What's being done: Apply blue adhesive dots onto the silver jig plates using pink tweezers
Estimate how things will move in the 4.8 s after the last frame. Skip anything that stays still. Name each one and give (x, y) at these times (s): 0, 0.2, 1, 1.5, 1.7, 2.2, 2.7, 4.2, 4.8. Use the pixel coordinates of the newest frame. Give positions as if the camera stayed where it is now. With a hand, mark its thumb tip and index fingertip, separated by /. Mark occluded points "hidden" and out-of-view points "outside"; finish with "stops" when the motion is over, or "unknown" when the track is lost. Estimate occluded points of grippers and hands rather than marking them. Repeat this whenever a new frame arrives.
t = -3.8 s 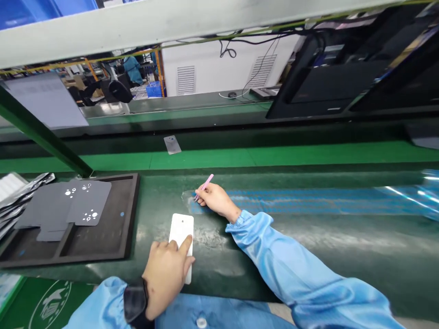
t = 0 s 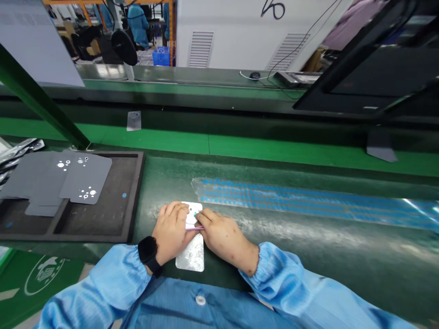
pink tweezers: (195, 228) (195, 228) (195, 200) (210, 133) (215, 153) (252, 156) (248, 177) (220, 195) (220, 194)
silver and grey plate: (190, 237) (189, 237) (184, 244) (190, 132) stops
silver and grey plate: (87, 179) (87, 179) (87, 179) (86, 176) (87, 177) (102, 179) (201, 239) (197, 235) (197, 235)
blue adhesive dot: hidden hidden (189, 218) (199, 124) stops
left hand: (198, 226)/(193, 212) (198, 226)/(191, 213) (191, 245)/(178, 227) (95, 190)/(76, 182) (91, 189)/(75, 178) (72, 190)/(75, 200) (179, 210)/(185, 223) (200, 229)/(196, 215) (200, 228)/(195, 217)
right hand: (200, 225)/(193, 221) (200, 225)/(193, 221) (194, 213)/(194, 206) (203, 143)/(205, 140) (205, 164)/(208, 163) (234, 169)/(233, 169) (240, 175)/(233, 180) (210, 197)/(210, 203) (209, 197)/(210, 205)

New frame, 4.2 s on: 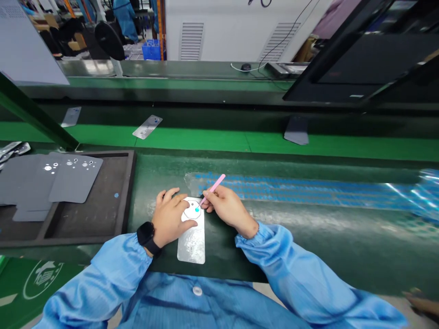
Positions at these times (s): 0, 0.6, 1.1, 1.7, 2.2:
pink tweezers: (213, 189) (212, 188) (212, 189) (205, 210) (197, 220)
right hand: (203, 192)/(203, 198) (202, 192)/(203, 200) (201, 193)/(202, 200) (208, 211)/(199, 211) (200, 219)/(196, 215)

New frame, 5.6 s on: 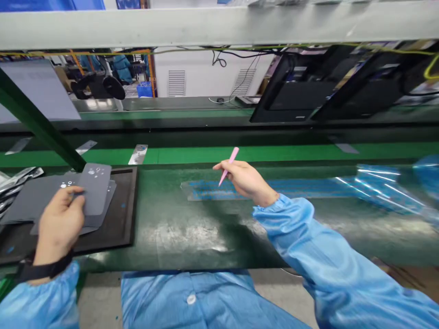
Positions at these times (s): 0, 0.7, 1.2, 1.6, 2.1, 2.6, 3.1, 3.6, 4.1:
pink tweezers: (228, 166) (202, 170) (204, 170) (204, 169) (204, 170) (205, 170) (209, 168) (204, 189) (196, 204)
blue adhesive dot: hidden hidden hidden hidden hidden (195, 185) (196, 186) (196, 199) hidden
right hand: (215, 162)/(213, 171) (194, 173)/(197, 176) (197, 174)/(198, 175) (195, 174)/(198, 175) (196, 173)/(198, 176) (195, 172)/(199, 176) (198, 170)/(202, 177) (200, 197)/(198, 199) (202, 208)/(201, 214)

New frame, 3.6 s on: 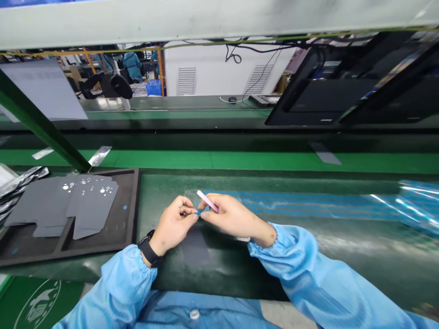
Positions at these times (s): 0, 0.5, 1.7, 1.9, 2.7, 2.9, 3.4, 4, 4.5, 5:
pink tweezers: (209, 202) (198, 220) (205, 212) (205, 211) (217, 204) (218, 204) (240, 187) (248, 182) stops
blue adhesive dot: (198, 213) hidden (196, 220) (196, 222) (195, 223) (196, 223) (214, 198) (222, 190) stops
left hand: (200, 216)/(192, 209) (201, 231)/(189, 220) (197, 225)/(198, 226) (198, 225)/(196, 228) (200, 227)/(194, 229) (200, 227)/(195, 227) (174, 184)/(177, 185) (163, 152)/(167, 153) (155, 149)/(157, 149) (154, 143)/(154, 144)
right hand: (203, 211)/(201, 213) (205, 224)/(204, 231) (201, 220)/(197, 225) (202, 219)/(196, 218) (202, 209)/(204, 213) (202, 206)/(205, 215) (228, 186)/(224, 192) (238, 177)/(232, 189) (236, 179)/(230, 188) (235, 180)/(229, 189)

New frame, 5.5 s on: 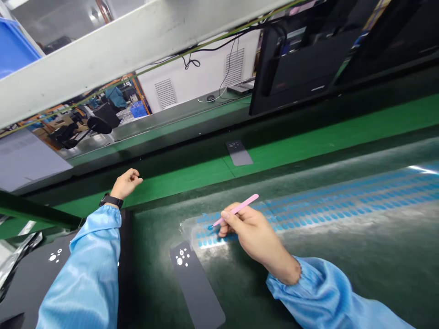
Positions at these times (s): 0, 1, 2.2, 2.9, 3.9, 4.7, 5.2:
pink tweezers: (236, 210) (237, 210) (236, 211) (195, 240) (216, 228) (205, 240) (205, 237)
silver and grey plate: (197, 286) (197, 286) (197, 286) (199, 284) (166, 280) (207, 296) (208, 299)
blue adhesive dot: (210, 228) (210, 228) (208, 230) (172, 278) (187, 268) (188, 277) (191, 272)
left hand: (141, 180)/(138, 178) (143, 179)/(142, 180) (122, 182)/(121, 182) (189, 285)/(181, 261) (172, 278)/(173, 249) (202, 311)/(194, 278) (206, 316)/(195, 282)
right hand: (221, 210)/(222, 221) (221, 211)/(221, 221) (222, 213)/(222, 222) (178, 246)/(192, 250) (200, 235)/(211, 238) (193, 248)/(202, 257) (196, 247)/(200, 256)

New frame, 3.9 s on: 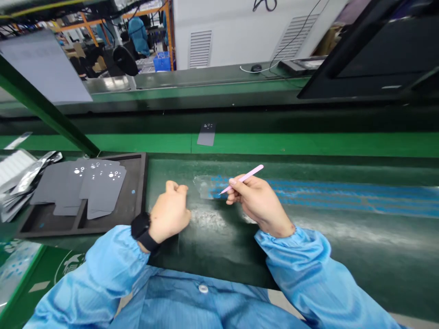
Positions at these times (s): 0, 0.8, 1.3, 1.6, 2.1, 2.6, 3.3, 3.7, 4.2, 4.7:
pink tweezers: (242, 179) (218, 192) (217, 191) (216, 191) (216, 191) (215, 191) (204, 223) (205, 201) (211, 110) (261, 148)
silver and grey plate: (175, 212) (200, 231) (200, 231) (200, 232) (200, 232) (200, 232) (202, 233) (202, 233) (191, 139) (178, 138)
silver and grey plate: (206, 134) (206, 134) (206, 134) (206, 134) (206, 134) (206, 134) (206, 134) (206, 134) (206, 134) (151, 123)
blue adhesive dot: (217, 196) (205, 211) (205, 212) (204, 211) (204, 211) (202, 211) (204, 211) (205, 212) (196, 129) (183, 130)
left hand: (183, 210)/(187, 192) (199, 238)/(197, 217) (202, 241)/(198, 220) (201, 240)/(198, 219) (200, 240)/(200, 218) (200, 238)/(204, 215) (202, 240)/(198, 218) (200, 240)/(194, 217) (153, 148)/(151, 140) (150, 135)/(149, 128)
right hand: (228, 180)/(230, 188) (205, 196)/(211, 204) (205, 197)/(208, 204) (205, 197)/(208, 203) (205, 197)/(207, 203) (206, 195)/(209, 200) (209, 222)/(202, 216) (205, 219)/(204, 205) (200, 125)/(202, 121) (248, 147)/(244, 156)

